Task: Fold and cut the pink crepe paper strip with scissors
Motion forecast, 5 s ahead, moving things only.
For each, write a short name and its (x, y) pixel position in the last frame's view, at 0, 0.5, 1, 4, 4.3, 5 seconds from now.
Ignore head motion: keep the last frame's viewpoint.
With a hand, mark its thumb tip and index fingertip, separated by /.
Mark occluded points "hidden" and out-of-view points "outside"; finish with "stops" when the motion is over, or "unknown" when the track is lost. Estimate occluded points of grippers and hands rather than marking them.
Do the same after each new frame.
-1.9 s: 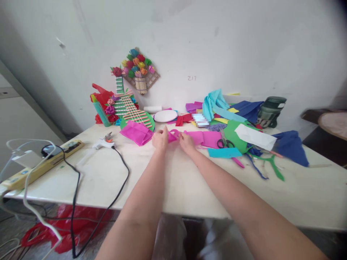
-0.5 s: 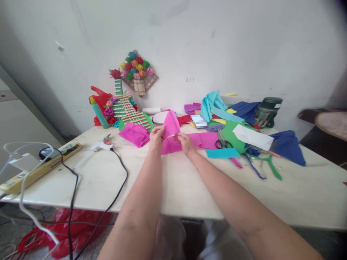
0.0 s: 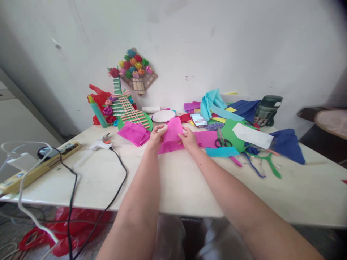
right hand: (179, 134)/(180, 128) (178, 134)/(180, 138) (179, 137)/(176, 133) (178, 141)/(175, 139) stops

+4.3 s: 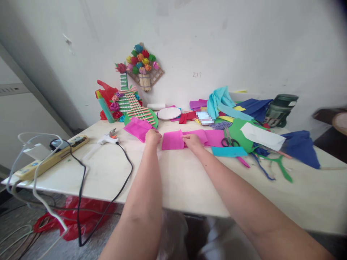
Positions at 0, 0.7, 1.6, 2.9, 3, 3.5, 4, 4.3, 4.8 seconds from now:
pink crepe paper strip: (178, 139) (178, 140) (181, 139) (180, 140) (180, 140) (179, 139) (181, 139) (183, 138) (187, 139)
left hand: (161, 137)/(160, 133) (170, 139)/(164, 132) (171, 137)/(169, 134) (171, 137)/(169, 133) (171, 137)/(169, 133) (171, 138)/(164, 132) (176, 138)/(178, 133) (182, 139)/(185, 136) (185, 139)/(185, 135)
right hand: (183, 139)/(180, 137) (183, 139)/(180, 138) (186, 137)/(183, 137) (184, 141)/(184, 138) (184, 141)/(183, 135) (182, 141)/(181, 140) (182, 141)/(181, 140) (183, 141)/(181, 140) (191, 139)/(187, 136)

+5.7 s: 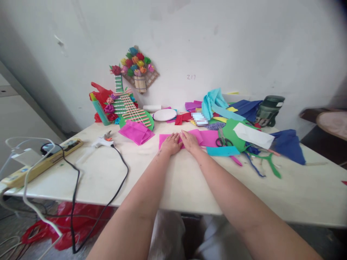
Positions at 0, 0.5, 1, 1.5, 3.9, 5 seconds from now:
pink crepe paper strip: (181, 139) (189, 137) (181, 137) (180, 138) (183, 137) (183, 137)
left hand: (183, 142)/(180, 135) (180, 142)/(179, 135) (170, 130)/(169, 122) (174, 141)/(175, 129) (163, 139)/(157, 139) (166, 141)/(161, 141)
right hand: (182, 134)/(181, 130) (176, 134)/(176, 129) (174, 142)/(173, 135) (177, 142)/(177, 137) (165, 146)/(168, 138) (164, 146)/(169, 138)

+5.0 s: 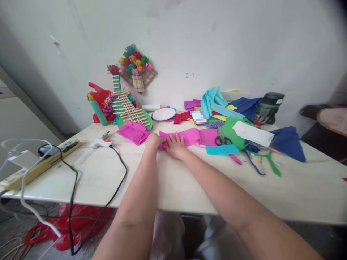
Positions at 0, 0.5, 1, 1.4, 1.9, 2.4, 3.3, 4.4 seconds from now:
left hand: (165, 140)/(160, 141) (165, 139)/(163, 140) (165, 139)/(163, 139) (163, 139)/(163, 139) (168, 138)/(166, 139) (168, 139)/(168, 138) (174, 135)/(167, 137) (169, 140)/(169, 137)

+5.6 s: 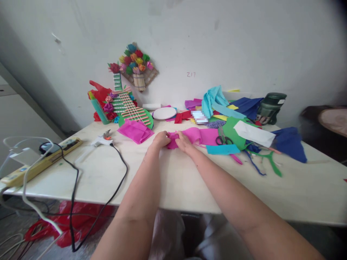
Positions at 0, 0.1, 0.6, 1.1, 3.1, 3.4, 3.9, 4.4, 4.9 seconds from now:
right hand: (177, 140)/(175, 133) (178, 139)/(175, 132) (173, 141)/(173, 137) (173, 143)/(172, 137) (170, 140)/(167, 132) (173, 141)/(173, 135) (174, 142)/(171, 137) stops

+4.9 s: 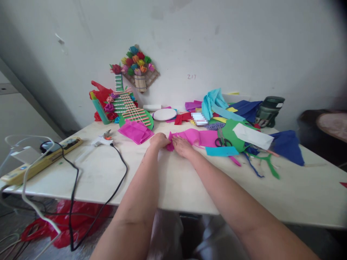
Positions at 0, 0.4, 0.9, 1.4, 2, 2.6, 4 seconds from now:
left hand: (169, 142)/(167, 143) (172, 141)/(171, 142) (173, 140)/(172, 142) (174, 140)/(173, 142) (172, 140)/(173, 144) (174, 141)/(173, 144) (176, 137)/(172, 136)

